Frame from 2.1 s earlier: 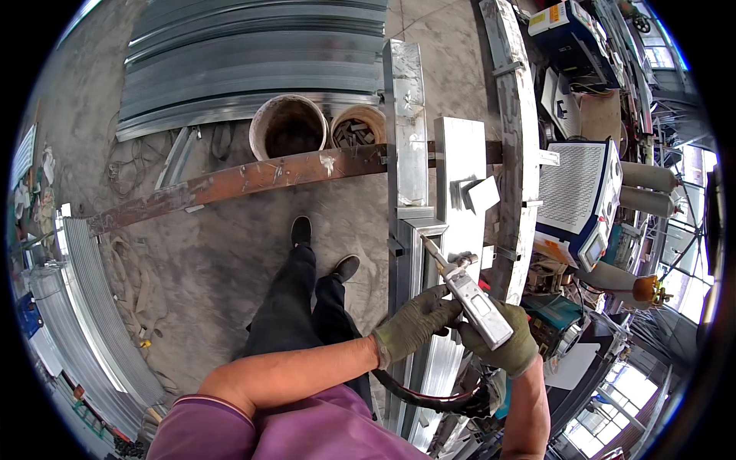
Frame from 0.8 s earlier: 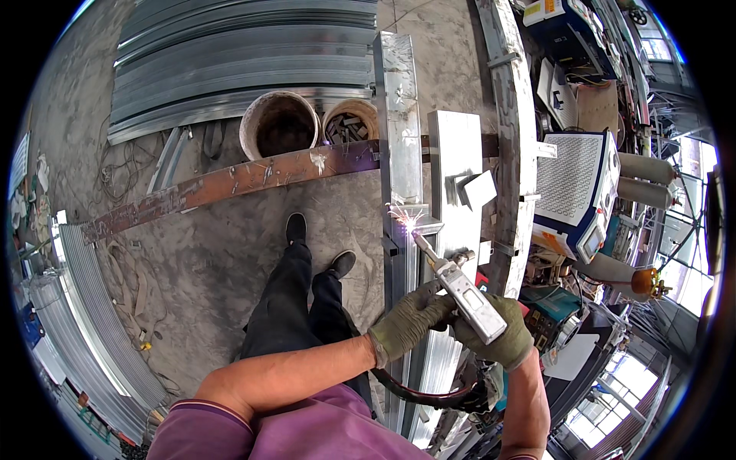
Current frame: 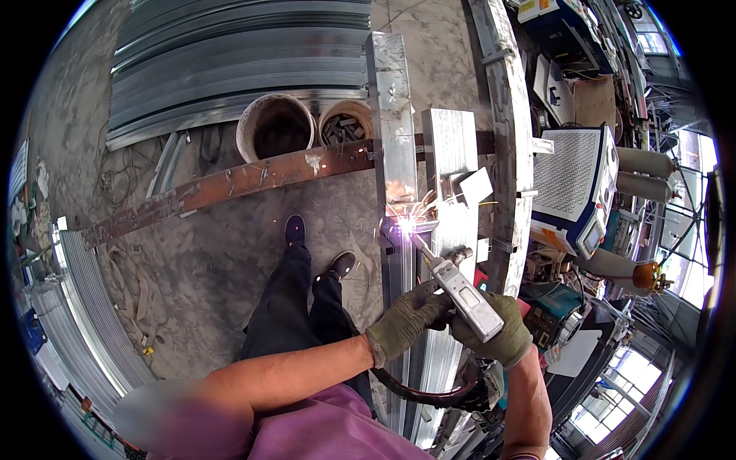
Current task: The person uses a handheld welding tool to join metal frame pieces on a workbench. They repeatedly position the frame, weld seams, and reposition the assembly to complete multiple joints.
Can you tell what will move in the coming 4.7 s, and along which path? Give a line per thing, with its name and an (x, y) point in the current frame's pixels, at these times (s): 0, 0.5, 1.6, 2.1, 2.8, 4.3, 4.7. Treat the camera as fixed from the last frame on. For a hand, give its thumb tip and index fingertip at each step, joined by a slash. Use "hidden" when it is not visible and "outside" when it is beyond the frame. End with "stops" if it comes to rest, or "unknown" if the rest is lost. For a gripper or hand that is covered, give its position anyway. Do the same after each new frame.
silver handheld laser welding gun: (463, 297) (464, 299) (447, 313) (434, 309) (428, 304) (418, 315) (401, 322)
left hand: (444, 298)/(455, 292) (445, 301)/(455, 291) (428, 315)/(440, 310) (416, 309)/(430, 311) (373, 333)/(379, 331) (365, 381)/(369, 367) (330, 386)/(324, 381)
right hand: (455, 324)/(459, 307) (457, 326)/(459, 307) (433, 340)/(442, 324) (422, 337)/(440, 324) (414, 333)/(429, 318) (387, 328)/(402, 314) (368, 318)/(379, 311)

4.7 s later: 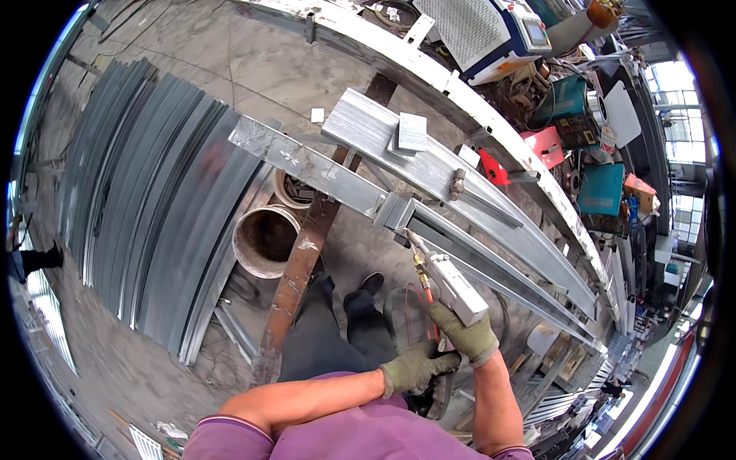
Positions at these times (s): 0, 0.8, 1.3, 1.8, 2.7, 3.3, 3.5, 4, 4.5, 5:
silver handheld laser welding gun: (455, 289) (477, 292) (423, 317) (395, 306) (394, 299) (393, 299) (392, 300) (390, 302) (378, 299) (352, 297)
left hand: (457, 361)/(455, 358) (449, 361)/(444, 340) (360, 366)/(339, 327) (326, 355)/(322, 301) (326, 345)/(322, 295) (325, 347)/(319, 295) (328, 346)/(303, 320) (318, 350)/(314, 300) (313, 350)/(307, 303) (305, 355)/(292, 315)
right hand: (432, 310)/(436, 296) (442, 307)/(449, 297) (379, 327)/(387, 309) (350, 314)/(367, 297) (347, 304)/(367, 290) (344, 307)/(360, 295) (342, 309)/(357, 298) (340, 310)/(355, 299) (333, 310)/(341, 304) (310, 316)/(319, 315)

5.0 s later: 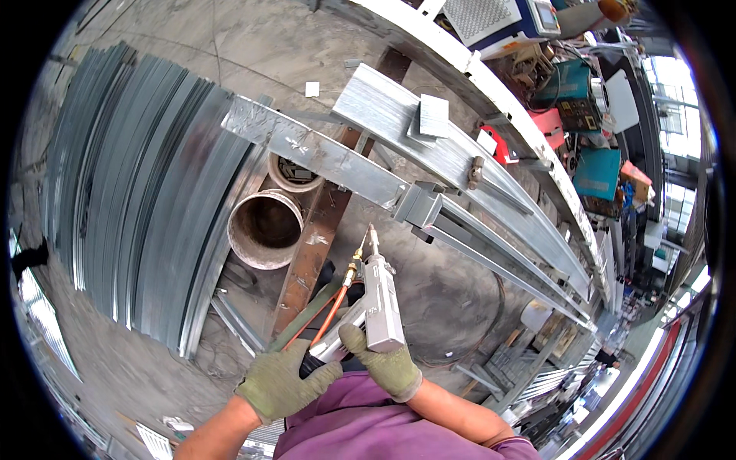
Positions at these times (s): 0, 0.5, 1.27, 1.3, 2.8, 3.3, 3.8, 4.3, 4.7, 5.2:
silver handheld laser welding gun: (381, 305) (312, 279) (498, 270) (517, 270) (534, 249) (538, 243) (535, 237) (549, 245) (524, 258) (477, 285)
long narrow rectangular metal frame: (508, 261) (508, 261) (500, 261) (497, 258) (491, 265) (494, 260) (491, 256) (498, 273) (515, 298) (527, 301)
left hand: (337, 372)/(315, 327) (318, 368)/(300, 344) (478, 331)/(455, 315) (487, 328)/(466, 313) (509, 279)/(500, 270) (512, 280)/(501, 269) (511, 276)/(497, 260) (526, 288)/(517, 277) (515, 301)/(508, 296) (483, 324)/(471, 324)
right hand: (340, 332)/(345, 325) (366, 340)/(374, 317) (511, 288)/(518, 277) (511, 288)/(517, 277) (534, 286)/(534, 280) (541, 286)/(537, 280) (538, 285)/(538, 278) (547, 294)/(546, 292) (552, 305)/(549, 304) (561, 294)/(557, 293)

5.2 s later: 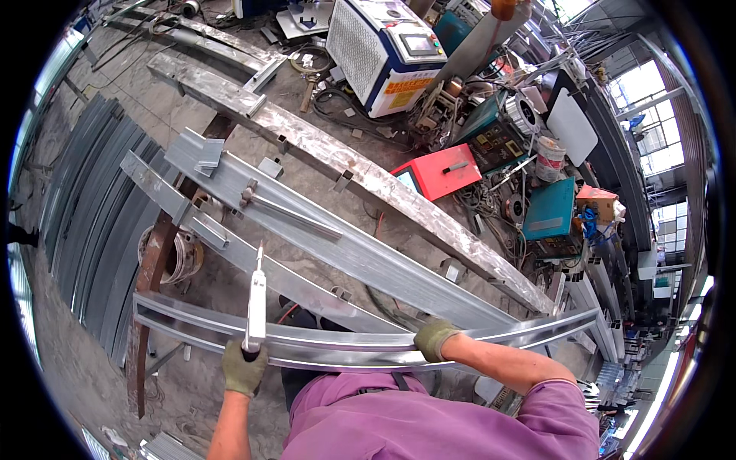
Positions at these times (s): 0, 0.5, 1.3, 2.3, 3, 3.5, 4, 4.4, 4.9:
silver handheld laser welding gun: (256, 306) (262, 330) (292, 325) (300, 322) (265, 359) (260, 333) (244, 334) (219, 329) (219, 337)
long narrow rectangular metal frame: (357, 350) (346, 342) (267, 376) (351, 331) (329, 331) (322, 317) (310, 346) (264, 380) (263, 386)
left hand: (264, 351)/(250, 347) (282, 371)/(268, 369) (314, 365)/(297, 360) (312, 369)/(297, 361) (293, 391)/(283, 387) (283, 373)/(266, 369) (277, 372)/(266, 371) (277, 366)/(263, 355) (226, 400)/(211, 412)
right hand: (429, 349)/(426, 347) (420, 311)/(420, 310) (406, 319)/(402, 306) (367, 329)/(375, 307) (358, 330)/(334, 310) (347, 307)/(347, 299) (313, 346)/(300, 327) (230, 362)/(230, 351) (240, 359)/(237, 352)

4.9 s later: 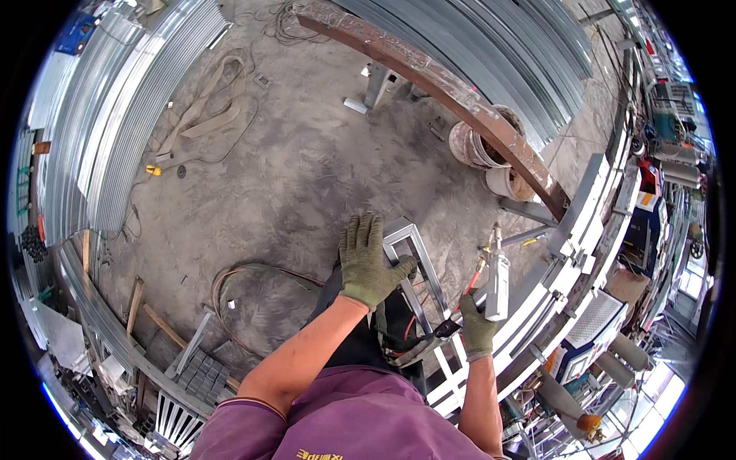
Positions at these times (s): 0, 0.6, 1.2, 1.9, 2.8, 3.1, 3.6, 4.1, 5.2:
silver handheld laser welding gun: (497, 285) (484, 276) (483, 269) (469, 311) (437, 315) (436, 315) (434, 318) (435, 323) (433, 313)
long narrow rectangular metal frame: (443, 328) (438, 320) (430, 313) (433, 317) (422, 311) (419, 311) (419, 312) (420, 312) (415, 308)
left hand: (405, 258)/(377, 219) (405, 257)/(383, 223) (403, 257)/(385, 224) (400, 254)/(385, 222) (400, 252)/(385, 222) (401, 250)/(386, 221) (404, 252)/(391, 228) (402, 253)/(385, 221) (403, 255)/(385, 222)
right hand: (465, 297)/(470, 292) (453, 289)/(461, 284) (454, 285)/(462, 277) (442, 333)/(448, 321) (416, 339)/(425, 319) (412, 339)/(424, 319) (412, 339)/(421, 326) (414, 344)/(420, 326) (405, 336)/(415, 316)

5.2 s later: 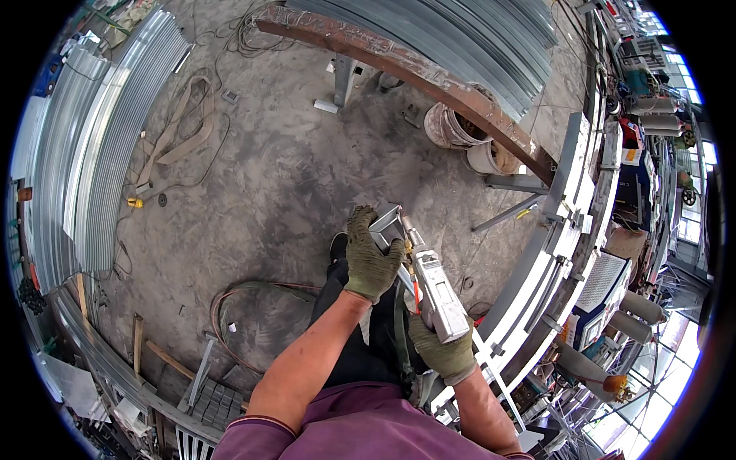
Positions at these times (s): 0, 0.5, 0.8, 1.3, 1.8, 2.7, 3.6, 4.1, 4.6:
silver handheld laser welding gun: (438, 296) (437, 296) (435, 298) (434, 301) (432, 305) (487, 305) (518, 264) (517, 246) (508, 252)
long narrow rectangular metal frame: (419, 297) (418, 297) (417, 298) (417, 300) (416, 300) (435, 300) (452, 297) (448, 308) (448, 306)
left hand: (395, 242)/(370, 210) (395, 239)/(379, 213) (396, 242)/(378, 215) (398, 234)/(377, 215) (395, 234)/(375, 212) (401, 247)/(356, 218) (428, 258)/(393, 247) (435, 276)/(409, 248) (454, 288)/(441, 271)
right hand: (413, 326)/(419, 303) (411, 323)/(418, 298) (409, 324)/(415, 303) (409, 324)/(414, 312) (409, 328)/(414, 322) (458, 329)/(462, 322) (519, 308)/(524, 297) (518, 290)/(513, 263) (507, 293)/(504, 277)

